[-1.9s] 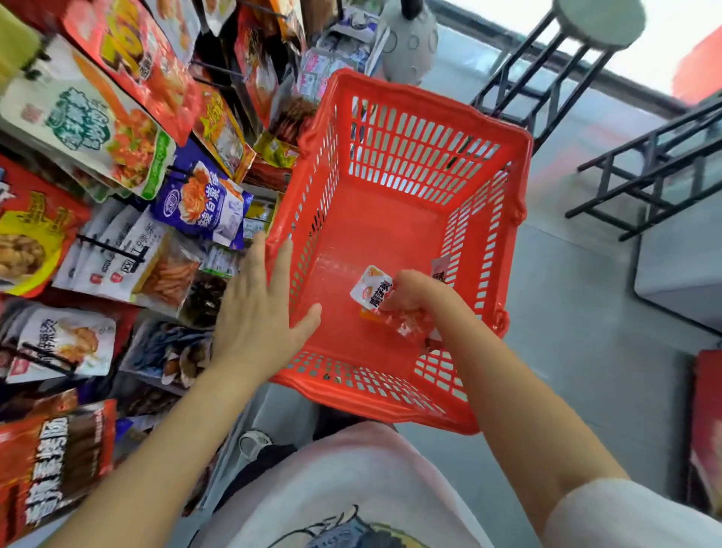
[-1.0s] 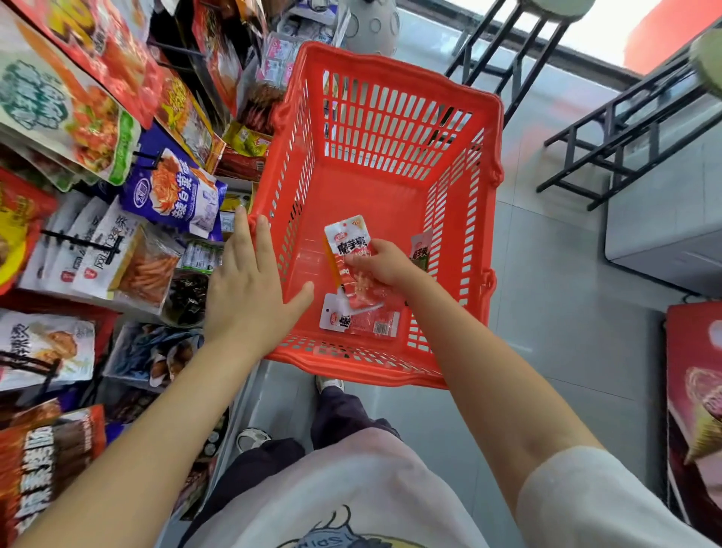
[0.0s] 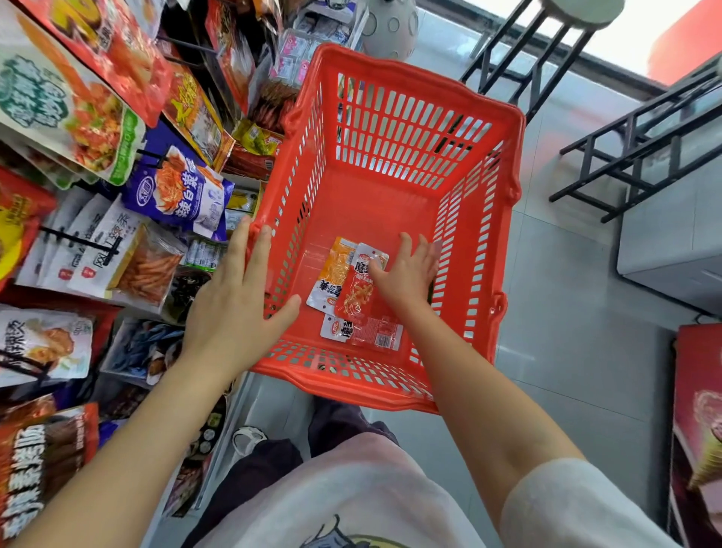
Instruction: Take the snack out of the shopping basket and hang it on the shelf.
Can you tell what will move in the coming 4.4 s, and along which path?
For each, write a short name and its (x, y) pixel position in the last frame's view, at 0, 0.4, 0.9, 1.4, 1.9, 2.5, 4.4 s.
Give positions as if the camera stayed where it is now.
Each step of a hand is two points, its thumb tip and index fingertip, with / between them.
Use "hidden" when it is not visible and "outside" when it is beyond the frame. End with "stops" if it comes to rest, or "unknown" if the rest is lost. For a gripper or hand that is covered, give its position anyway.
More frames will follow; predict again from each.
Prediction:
green konjac snack packet: (404, 283) (387, 290) (368, 272) (338, 270) (315, 258) (343, 324) hidden
left hand: (298, 293)/(260, 223) (298, 293)/(260, 222) (300, 291)/(259, 220) (299, 293)/(259, 222) (300, 292)/(260, 221) (336, 347)/(255, 244) unknown
right hand: (374, 259)/(407, 234) (366, 240)/(400, 229) (363, 270)/(392, 249) (333, 273)/(371, 262) (308, 262)/(333, 253) (344, 329)/(342, 308) unknown

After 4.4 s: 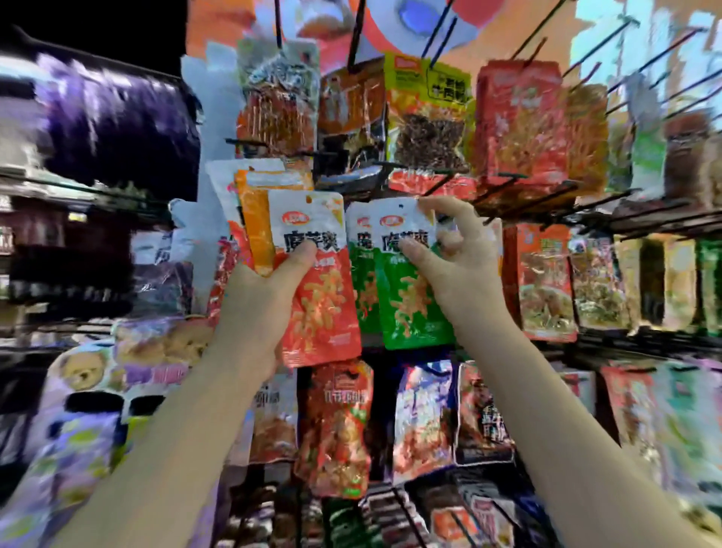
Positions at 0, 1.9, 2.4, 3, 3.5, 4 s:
green konjac snack packet: (410, 275) (380, 254) stops
red konjac snack packet: (315, 278) (267, 250) (270, 262) (254, 259) (240, 256) (240, 256)
orange konjac snack packet: (259, 220) hidden hidden (266, 246) (375, 264) (531, 298)
red konjac snack packet: (226, 203) hidden hidden (179, 245) (284, 228) (432, 249)
right hand: (400, 242)/(420, 202) (243, 208)/(253, 168) (249, 223)/(263, 192) (271, 205)/(274, 197) (352, 316)/(373, 219) (525, 252)/(540, 239)

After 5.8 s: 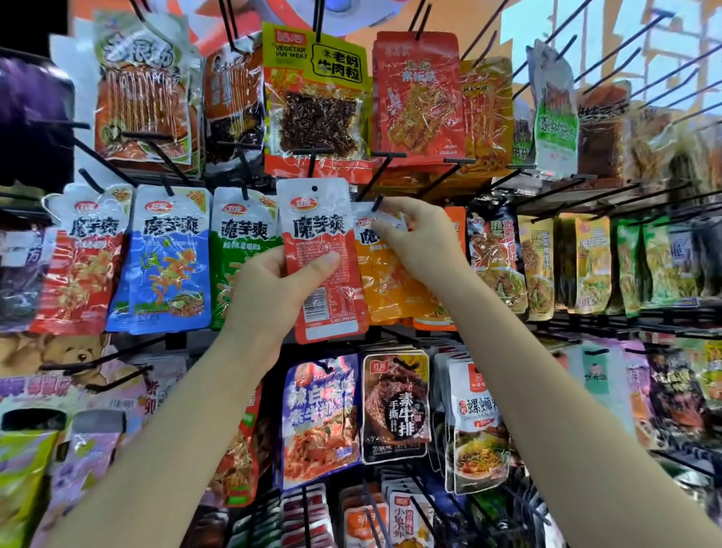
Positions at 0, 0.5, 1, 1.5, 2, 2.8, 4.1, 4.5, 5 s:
orange konjac snack packet: (387, 262) (364, 261) stops
red konjac snack packet: (323, 260) (299, 255) (148, 247) (78, 253) (86, 243) (95, 245) (109, 254) (129, 254) (100, 253)
left hand: (335, 258)/(333, 255) (303, 262)/(264, 201) (145, 224)/(143, 214) (64, 205)/(55, 216) (60, 191)/(59, 206) (69, 197)/(72, 207) (109, 248)/(71, 198) (127, 261)/(112, 231) (110, 247)/(69, 199)
right hand: (374, 220)/(380, 198) (299, 207)/(310, 208) (160, 162)/(190, 166) (65, 160)/(84, 173) (67, 149)/(80, 170) (79, 153)/(91, 177) (116, 242)/(159, 237) (125, 258)/(140, 226) (164, 241)/(229, 220)

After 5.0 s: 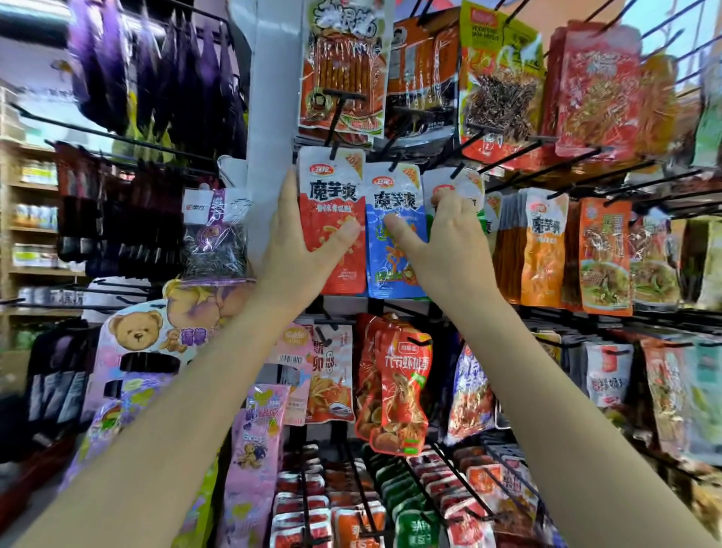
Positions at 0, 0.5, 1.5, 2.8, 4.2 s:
red konjac snack packet: (333, 220) (326, 219) (327, 219) (330, 220) (314, 212)
bunch of blue konjac snack packets: (395, 230) (404, 229) (404, 228) (414, 230) (404, 230)
left hand: (362, 216)/(297, 166) (346, 235)/(287, 191) (369, 240)/(305, 189) (348, 247)/(292, 173) (375, 254)/(343, 231)
right hand: (390, 214)/(431, 197) (387, 216)/(403, 240) (372, 214)/(372, 237) (384, 238)/(430, 265) (397, 244)/(409, 253)

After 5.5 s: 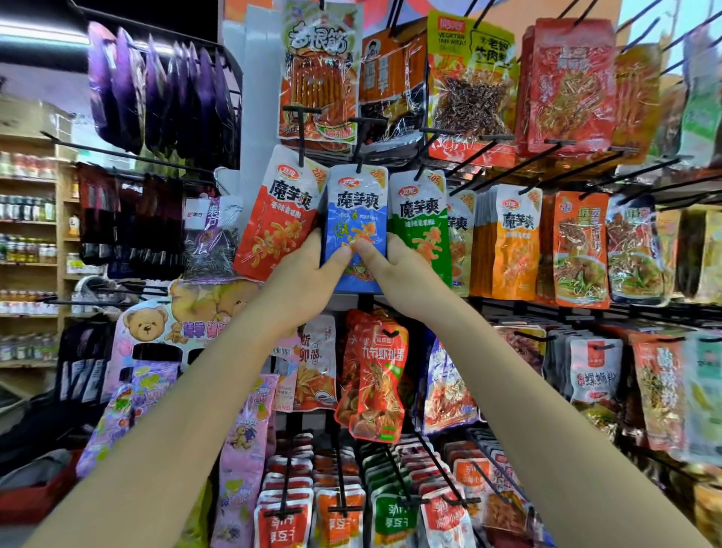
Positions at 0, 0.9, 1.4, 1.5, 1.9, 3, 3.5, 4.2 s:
red konjac snack packet: (281, 215) (298, 222) stops
left hand: (346, 242)/(346, 230) (277, 216)/(278, 193) (309, 222)/(280, 190) (308, 225)/(271, 188) (386, 253)/(380, 197) (390, 269)/(377, 199) (390, 269)/(378, 199) (393, 271)/(383, 203)
right hand: (359, 234)/(365, 243) (354, 237)/(368, 202) (340, 244)/(350, 206) (340, 245)/(351, 204) (427, 226)/(451, 205) (388, 232)/(398, 224) (402, 233)/(408, 221) (411, 202)/(410, 226)

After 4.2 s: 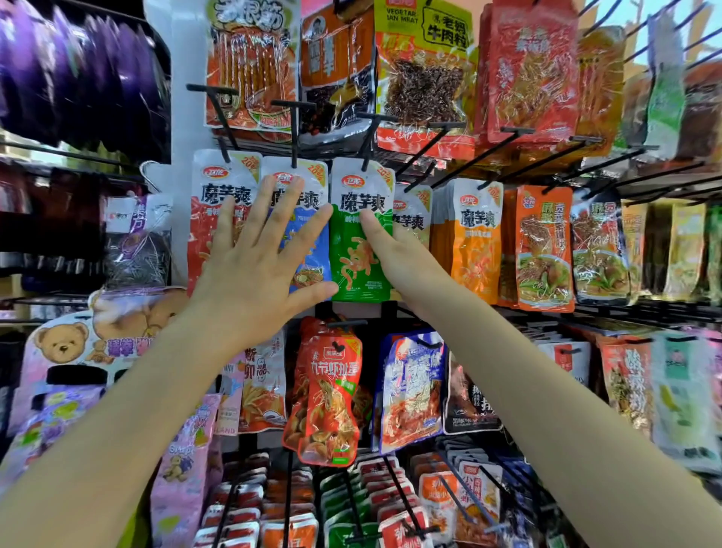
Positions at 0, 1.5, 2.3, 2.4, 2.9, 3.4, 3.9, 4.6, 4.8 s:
bunch of yellow konjac snack packets: (413, 220) (406, 243) (432, 238) (429, 237) (426, 237) (428, 232) stops
left hand: (334, 278)/(323, 199) (382, 270)/(375, 202) (384, 272)/(376, 202) (385, 271)/(377, 203) (398, 271)/(383, 204) (427, 274)/(395, 230) (473, 279)/(439, 225) (436, 277)/(436, 228) (437, 279)/(434, 230)
right hand: (354, 198)/(363, 225) (377, 236)/(392, 232) (409, 241)/(406, 241) (407, 240)/(398, 239) (429, 259)/(438, 255) (466, 253)/(475, 224) (472, 235)/(492, 221) (456, 234)/(442, 237) (458, 235)/(445, 233)

